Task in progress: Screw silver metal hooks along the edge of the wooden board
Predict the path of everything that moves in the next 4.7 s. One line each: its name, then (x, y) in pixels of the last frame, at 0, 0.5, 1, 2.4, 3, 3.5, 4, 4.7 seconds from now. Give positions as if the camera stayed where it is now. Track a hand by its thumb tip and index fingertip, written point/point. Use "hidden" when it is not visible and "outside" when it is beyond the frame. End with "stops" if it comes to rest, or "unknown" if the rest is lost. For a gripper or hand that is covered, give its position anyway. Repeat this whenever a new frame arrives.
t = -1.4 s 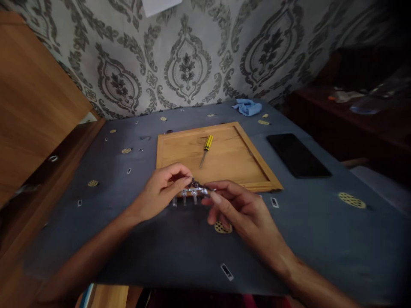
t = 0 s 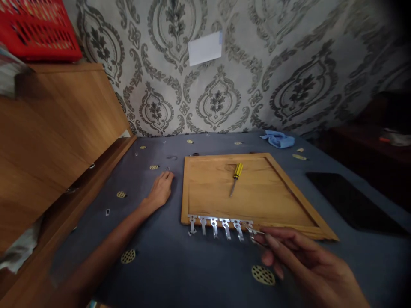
silver metal hook: (258, 234) (267, 250) (288, 251) (269, 232) (267, 231) (269, 232) (268, 233) (268, 235)
left hand: (177, 181)/(178, 181) (262, 246)/(262, 246) (271, 230)/(270, 232) (267, 251)/(263, 228) (264, 249)/(263, 227) (263, 248)/(258, 230) (263, 246)/(261, 232) (280, 251)/(262, 233)
right hand: (264, 238)/(258, 234) (278, 253)/(271, 253) (293, 264)/(285, 267) (275, 244)/(271, 259) (271, 243)/(270, 258) (275, 241)/(277, 263) (278, 246)/(268, 250) (288, 281)/(267, 269)

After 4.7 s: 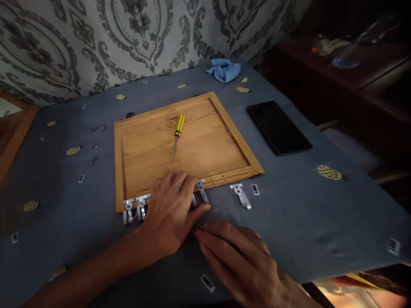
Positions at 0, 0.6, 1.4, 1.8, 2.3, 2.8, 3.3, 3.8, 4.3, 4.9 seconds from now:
left hand: (211, 203)/(198, 190) (213, 202)/(200, 189) (213, 203)/(200, 187) (212, 203)/(200, 186) (208, 202)/(199, 186) (206, 202)/(199, 186) (205, 201)/(200, 184) (204, 202)/(201, 185) (207, 206)/(199, 177) (206, 208)/(198, 184)
right hand: (210, 244)/(193, 238) (205, 247)/(193, 250) (209, 251)/(198, 246) (207, 252)/(198, 249) (223, 236)/(208, 230) (219, 199)/(202, 189) (217, 203)/(203, 193) (216, 204)/(202, 192) (218, 203)/(201, 194) (215, 204)/(201, 194)

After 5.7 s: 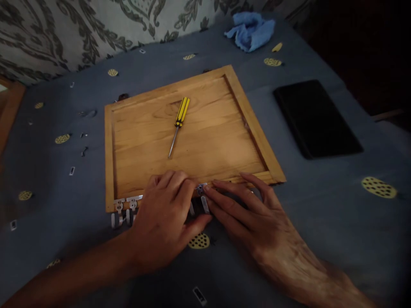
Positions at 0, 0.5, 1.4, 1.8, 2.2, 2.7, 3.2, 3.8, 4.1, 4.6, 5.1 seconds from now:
left hand: (205, 210)/(200, 193) (207, 209)/(202, 191) (206, 209)/(201, 191) (206, 210)/(200, 192) (205, 209)/(200, 193) (204, 209)/(199, 193) (196, 211)/(193, 177) (203, 218)/(205, 179) (204, 214)/(204, 177) (199, 209)/(204, 176) (202, 210)/(206, 177)
right hand: (220, 218)/(201, 201) (233, 215)/(213, 203) (225, 216)/(204, 205) (224, 214)/(207, 203) (222, 216)/(203, 202) (219, 214)/(200, 203) (219, 217)/(201, 204) stops

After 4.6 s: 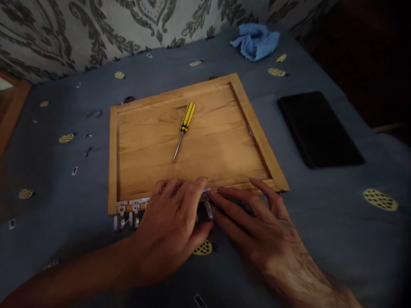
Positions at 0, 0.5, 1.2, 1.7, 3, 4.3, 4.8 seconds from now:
silver metal hook: (207, 204) (209, 208) (208, 205) (208, 205) (207, 204) (207, 199) (207, 194)
left hand: (203, 215)/(209, 182) (205, 216)/(212, 183) (203, 214)/(215, 181) (203, 215)/(213, 182) (202, 220)/(210, 179) (92, 287)/(82, 297) outside
right hand: (221, 224)/(203, 209) (221, 225)/(205, 208) (223, 225)/(205, 209) (221, 224)/(204, 211) (222, 227)/(205, 212) (226, 220)/(204, 213) (223, 208)/(204, 203)

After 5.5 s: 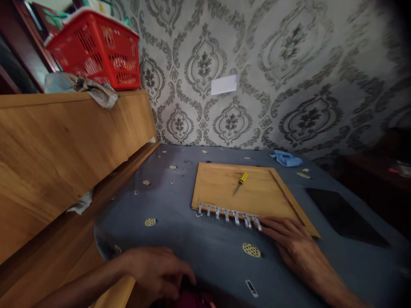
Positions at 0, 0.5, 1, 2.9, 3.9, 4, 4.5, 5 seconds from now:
silver metal hook: (258, 222) (259, 223) (262, 231) hidden (259, 222) stops
left hand: (176, 305)/(196, 293) (186, 160)/(184, 156) unknown
right hand: (271, 235)/(253, 226) (271, 238)/(255, 229) (277, 247)/(260, 236) unknown

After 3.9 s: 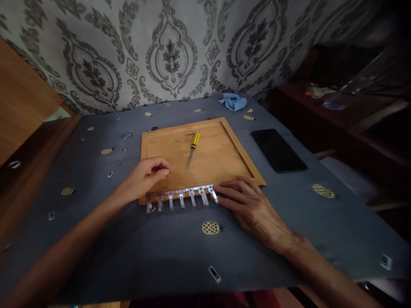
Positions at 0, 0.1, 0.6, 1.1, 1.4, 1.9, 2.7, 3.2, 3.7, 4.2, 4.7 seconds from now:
left hand: (168, 171)/(169, 172) (187, 177)/(189, 180) (212, 182)/(215, 186) (212, 184)/(214, 187) (211, 185)/(213, 186) (216, 210)/(215, 184) (213, 202)/(211, 179) stops
right hand: (226, 201)/(212, 202) (226, 201)/(212, 201) (227, 203)/(212, 199) (226, 204)/(213, 200) (224, 204)/(212, 200) (223, 205)/(212, 200) (224, 203)/(213, 201) (226, 191)/(216, 188) (214, 188)/(209, 188) (214, 187)/(208, 185) (244, 183)/(240, 187)

